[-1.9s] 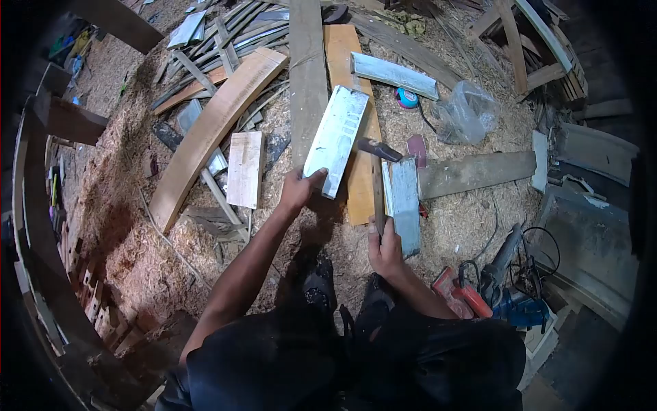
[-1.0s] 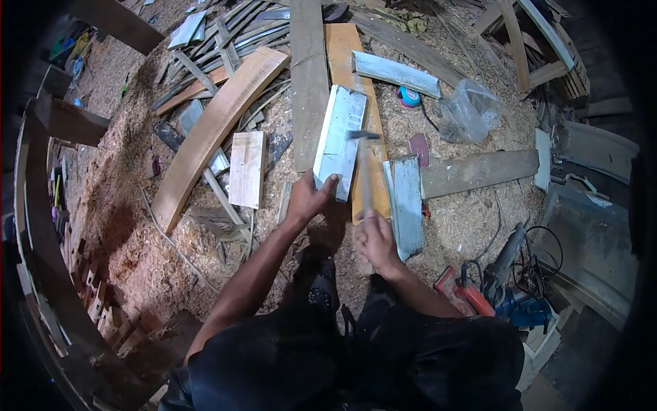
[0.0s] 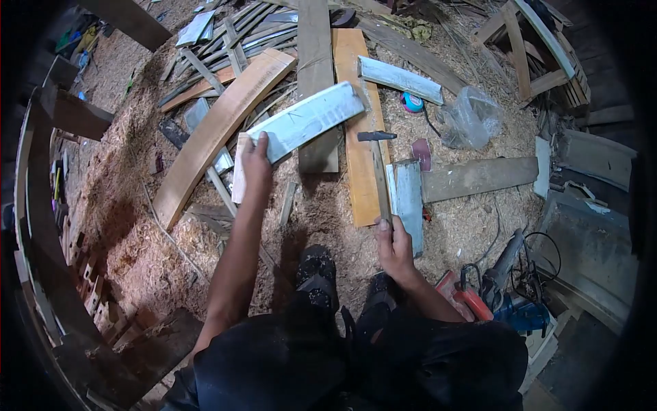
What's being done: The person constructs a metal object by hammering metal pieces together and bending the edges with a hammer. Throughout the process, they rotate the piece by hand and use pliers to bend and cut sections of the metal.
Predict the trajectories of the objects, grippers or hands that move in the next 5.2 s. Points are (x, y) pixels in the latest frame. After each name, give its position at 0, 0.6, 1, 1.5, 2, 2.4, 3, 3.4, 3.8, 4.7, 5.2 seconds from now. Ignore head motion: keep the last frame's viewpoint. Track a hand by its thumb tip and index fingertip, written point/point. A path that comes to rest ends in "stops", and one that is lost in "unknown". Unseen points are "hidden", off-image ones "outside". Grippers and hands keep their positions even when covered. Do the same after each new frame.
white painted wooden board: (304, 121) (337, 178) (341, 177) (343, 179) (326, 165) (333, 176) stops
wooden-handled hammer: (381, 175) (364, 183) (367, 176) (369, 181) (393, 152) (345, 188) (353, 178) (354, 175) (380, 149) (353, 169) (363, 157)
left hand: (261, 132)/(268, 132) (313, 135)/(309, 143) (318, 130)/(315, 138) (316, 134)/(313, 143) (284, 136)/(286, 137) (298, 163)/(291, 165) (297, 158)/(293, 161) stops
right hand: (384, 224)/(380, 223) (384, 223)/(390, 208) (394, 210)/(397, 190) (395, 212)/(397, 194) (397, 200)/(401, 188) (366, 228)/(370, 209) (368, 231)/(375, 202) (370, 224)/(375, 200) (385, 191)/(378, 189) (382, 201)/(381, 186) (383, 210)/(385, 189)

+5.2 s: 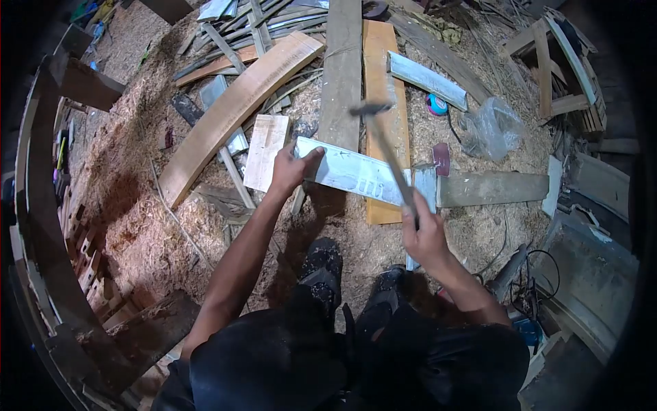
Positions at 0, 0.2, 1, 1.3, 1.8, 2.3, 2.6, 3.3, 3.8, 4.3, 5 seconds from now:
wooden-handled hammer: (389, 155) (396, 156) (370, 186) (371, 177) (389, 165) (379, 176) (367, 183) (422, 158) (395, 167) (383, 173) (373, 185)
right hand: (403, 212)/(406, 191) (409, 212)/(413, 192) (392, 232)/(396, 207) (390, 227)/(397, 203) (397, 222)/(405, 196) (397, 219)/(402, 200) (391, 221)/(395, 202) (409, 210)/(409, 195) (399, 216)/(402, 199) (387, 227)/(394, 203) (390, 222)/(397, 200)

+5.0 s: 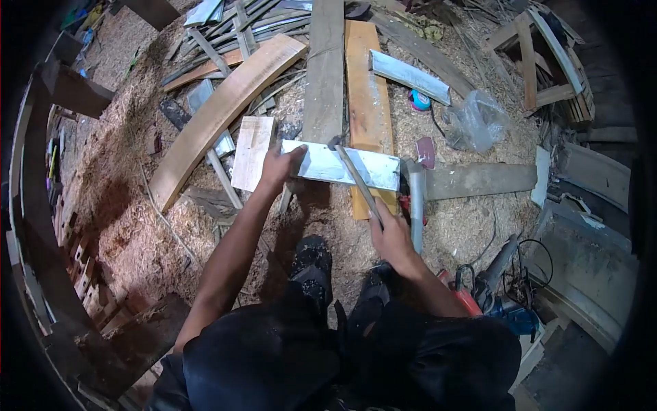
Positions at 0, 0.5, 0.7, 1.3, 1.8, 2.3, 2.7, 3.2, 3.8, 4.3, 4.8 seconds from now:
white painted wooden board: (341, 164) (342, 162) (341, 161) (342, 157) (335, 169) (336, 177) (325, 173) (325, 173) (325, 173) (324, 174) (327, 165)
wooden-handled hammer: (357, 180) (352, 180) (356, 179) (418, 124) (439, 133) stops
red-handled pliers: hidden (405, 204) (405, 204) (405, 204) (406, 198) (409, 177) (391, 175) (340, 172) (340, 173) (335, 178) (342, 174)
left hand: (305, 145)/(301, 147) (305, 144)/(300, 146) (305, 149)/(300, 150) (290, 126)/(295, 132) (282, 122)/(284, 110) (345, 163)/(346, 142) (381, 197)/(380, 192) (340, 195)/(341, 194) (333, 194)/(330, 196) (287, 167)/(299, 167) (287, 142)/(304, 137)
right hand: (375, 215)/(381, 194) (371, 216)/(378, 197) (373, 215)/(376, 196) (424, 163)/(433, 144) (411, 195)/(413, 186) (403, 174)/(413, 167) (388, 175)/(387, 164) (354, 177)/(354, 172) (352, 178)/(339, 178) (346, 172)/(329, 175) (350, 185)/(334, 179)

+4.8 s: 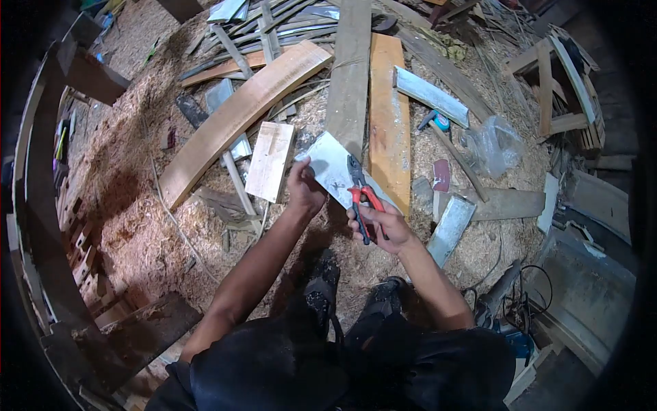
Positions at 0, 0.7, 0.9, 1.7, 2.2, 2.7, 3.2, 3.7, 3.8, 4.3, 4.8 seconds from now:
white painted wooden board: (345, 180) (358, 188) (357, 188) (331, 171) (346, 151) (385, 152) (385, 155) (391, 173) (393, 175) (379, 159) (395, 126)
red-handled pliers: (361, 192) (380, 205) (380, 199) (454, 163) (408, 204) (384, 223) (381, 225) (388, 233) (386, 234) (383, 217) (404, 203)
left hand: (307, 154)/(325, 149) (345, 150)/(364, 135) (345, 142)/(363, 129) (324, 117)/(335, 113) (330, 116)/(344, 85) (320, 126)/(345, 77) (331, 131)/(349, 85) (351, 147)/(388, 101) (353, 146)/(392, 102) (357, 117)/(377, 87) (416, 103)/(426, 84)
right hand: (369, 203)/(352, 196) (368, 228)/(369, 232) (369, 222)/(371, 222) (444, 176)/(449, 164) (416, 230)/(394, 198) (404, 257)/(360, 222) (398, 254)/(357, 224) (406, 248)/(362, 251) (388, 255)/(360, 256) (364, 244)/(358, 232) (382, 222)/(382, 222)

